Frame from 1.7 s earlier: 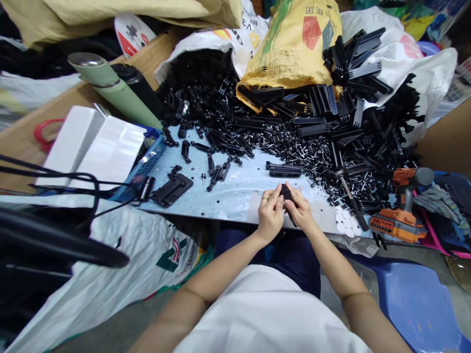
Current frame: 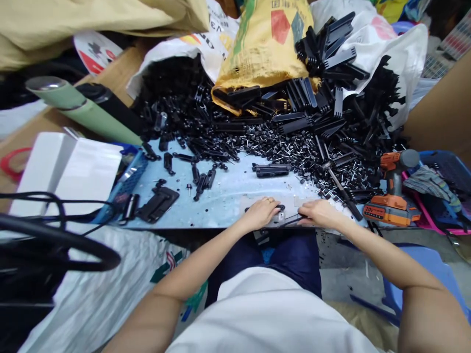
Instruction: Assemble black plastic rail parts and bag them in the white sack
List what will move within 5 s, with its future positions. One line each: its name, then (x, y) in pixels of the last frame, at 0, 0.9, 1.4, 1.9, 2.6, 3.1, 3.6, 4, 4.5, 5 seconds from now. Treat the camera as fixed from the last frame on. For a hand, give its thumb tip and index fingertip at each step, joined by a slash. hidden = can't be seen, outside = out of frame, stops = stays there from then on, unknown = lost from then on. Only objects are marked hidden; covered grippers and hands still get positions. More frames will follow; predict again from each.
long thin black plastic strip: (291, 221) (288, 215) (294, 213) (296, 211) (296, 211) (301, 210) (306, 209) (311, 208) (303, 210) (296, 212)
left hand: (276, 209)/(280, 204) (285, 222)/(278, 205) (297, 197)/(300, 186) (259, 190)/(256, 191) (252, 209)/(260, 206) (279, 218)/(279, 208) (287, 216)/(282, 205) (271, 216)/(266, 219) (263, 219)/(259, 222) (280, 213)/(275, 203)
right hand: (298, 221)/(304, 214) (295, 219)/(302, 215) (300, 212)/(306, 208) (304, 181)/(304, 180) (290, 202)/(289, 204) (289, 210)/(285, 202) (292, 216)/(285, 204) (279, 216)/(272, 203) (257, 216)/(252, 203) (297, 218)/(308, 209)

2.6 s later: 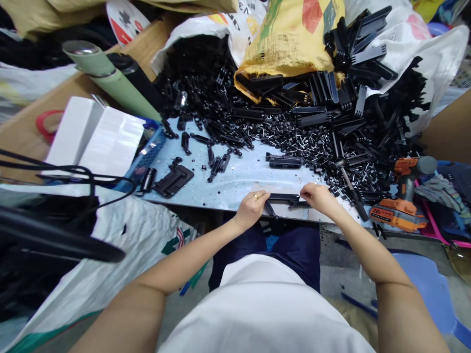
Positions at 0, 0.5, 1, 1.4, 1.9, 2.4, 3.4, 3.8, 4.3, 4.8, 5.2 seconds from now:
black slotted plastic rail: (283, 198) (282, 196) (283, 200) (281, 198) (279, 201) (286, 200) (309, 245) (281, 164) (280, 169) stops
long thin black plastic strip: (302, 205) (308, 204) (315, 204) (322, 203) (313, 204) (305, 206) hidden hidden hidden hidden hidden
black slotted plastic rail: hidden hidden hidden hidden hidden (313, 119) (313, 119) (313, 116) (309, 116) (300, 197) (301, 200)
left hand: (264, 197)/(271, 195) (289, 209)/(290, 200) (295, 208)/(292, 197) (281, 206)/(275, 208) (272, 209)/(268, 211) (289, 205)/(285, 194) (287, 247)/(308, 221) (292, 176)/(293, 163) (210, 150)/(206, 146) (272, 199)/(280, 200) (284, 190)/(289, 181)
right hand: (301, 195)/(299, 197) (299, 203)/(295, 195) (301, 209)/(295, 197) (289, 207)/(284, 194) (268, 204)/(263, 192) (305, 211)/(317, 204) (314, 217)/(292, 199) (315, 126)/(311, 119) (304, 124)/(309, 116) (300, 205)/(298, 193) (301, 189)/(298, 181)

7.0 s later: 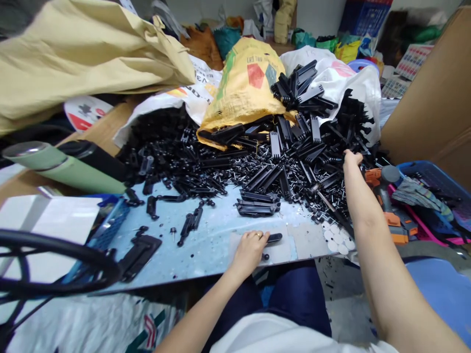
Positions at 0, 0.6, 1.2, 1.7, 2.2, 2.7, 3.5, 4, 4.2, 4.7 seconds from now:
black slotted plastic rail: (266, 239) (249, 253) (254, 249) (263, 245) (263, 245) (260, 245) (270, 241) (274, 297) (261, 239) (255, 221)
long thin black plastic strip: hidden (284, 247) (285, 248) (293, 241) (296, 242) (296, 242) (294, 243) hidden hidden hidden
black slotted plastic rail: hidden hidden hidden hidden hidden hidden hidden (276, 188) (280, 184) (285, 201)
short black plastic link: hidden hidden hidden hidden hidden hidden hidden (176, 234) (176, 234) (168, 242)
left hand: (260, 242)/(269, 234) (278, 236)/(279, 234) (279, 257)/(273, 238) (293, 218)/(294, 211) (257, 215)/(260, 213) (242, 235)/(247, 238) (280, 244)/(270, 237) (267, 311)/(277, 261) (277, 242)/(274, 226) (193, 216)/(194, 212)

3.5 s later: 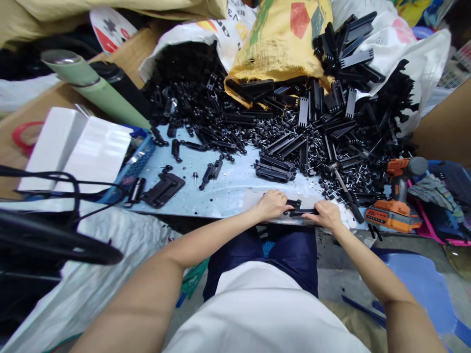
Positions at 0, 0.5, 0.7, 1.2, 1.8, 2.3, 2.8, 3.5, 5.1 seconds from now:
black slotted plastic rail: (286, 203) (295, 239) (277, 200) (273, 185) stops
black slotted plastic rail: hidden (304, 155) (304, 155) (308, 170) (292, 200) (291, 202) (294, 200) (286, 195) (279, 205)
short black plastic link: hidden (205, 177) (205, 177) (198, 181) (272, 197) (273, 193) (276, 196) (279, 195) (275, 220)
left hand: (291, 210)/(282, 202) (284, 250)/(296, 217) (288, 207)/(289, 193) (217, 167)/(217, 164) (269, 203)/(272, 197) (276, 196)/(280, 185) (277, 198)/(281, 188) (278, 196)/(284, 183) (275, 208)/(282, 201)
right hand: (304, 216)/(316, 212) (294, 203)/(282, 188) (293, 162)/(305, 150) (303, 176)/(303, 166) (291, 205)/(291, 194) (287, 192)/(283, 180) (288, 196)/(281, 181) (283, 200)/(283, 179) unknown

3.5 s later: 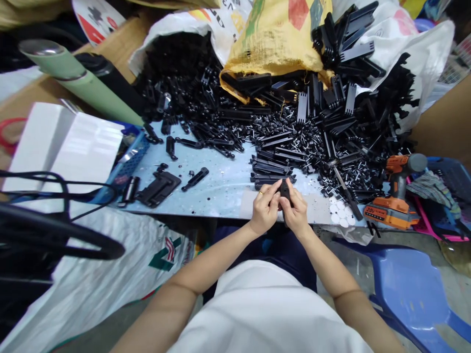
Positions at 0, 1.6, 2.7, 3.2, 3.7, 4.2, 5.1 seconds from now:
black slotted plastic rail: (286, 194) (278, 203) (269, 204) (271, 206) (283, 203) stops
short black plastic link: (278, 194) (275, 218) hidden hidden hidden (273, 212) (271, 209)
long thin black plastic strip: hidden hidden (294, 216) (297, 213) (304, 213) stops
left hand: (277, 195)/(283, 181) (274, 207)/(281, 199) (289, 225)/(285, 205) (294, 216)/(291, 201) (306, 170)/(306, 168) (268, 187)/(275, 186) (258, 193)/(262, 189)

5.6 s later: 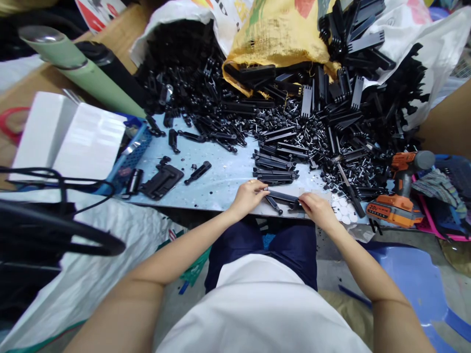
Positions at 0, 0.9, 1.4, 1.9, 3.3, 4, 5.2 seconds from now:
black slotted plastic rail: (283, 197) (284, 198) (284, 198) (282, 204) (264, 183) (257, 181) (257, 181)
long thin black plastic strip: (302, 207) (311, 208) (310, 207) (304, 212) hidden hidden hidden
black slotted plastic rail: hidden hidden hidden hidden (285, 145) (287, 136) (296, 199)
short black plastic link: hidden hidden hidden hidden hidden (227, 146) (272, 195)
left hand: (265, 190)/(268, 188) (264, 195)/(269, 189) (264, 189)/(266, 183) (280, 210)/(275, 195) (269, 190)/(269, 170) (222, 138)/(225, 134) (271, 197)/(276, 187)
right hand: (300, 201)/(297, 202) (297, 212)/(294, 199) (303, 211)/(316, 207) (301, 217)/(315, 212) (272, 159)/(274, 155) (287, 149)/(289, 140) (297, 203)/(295, 193)

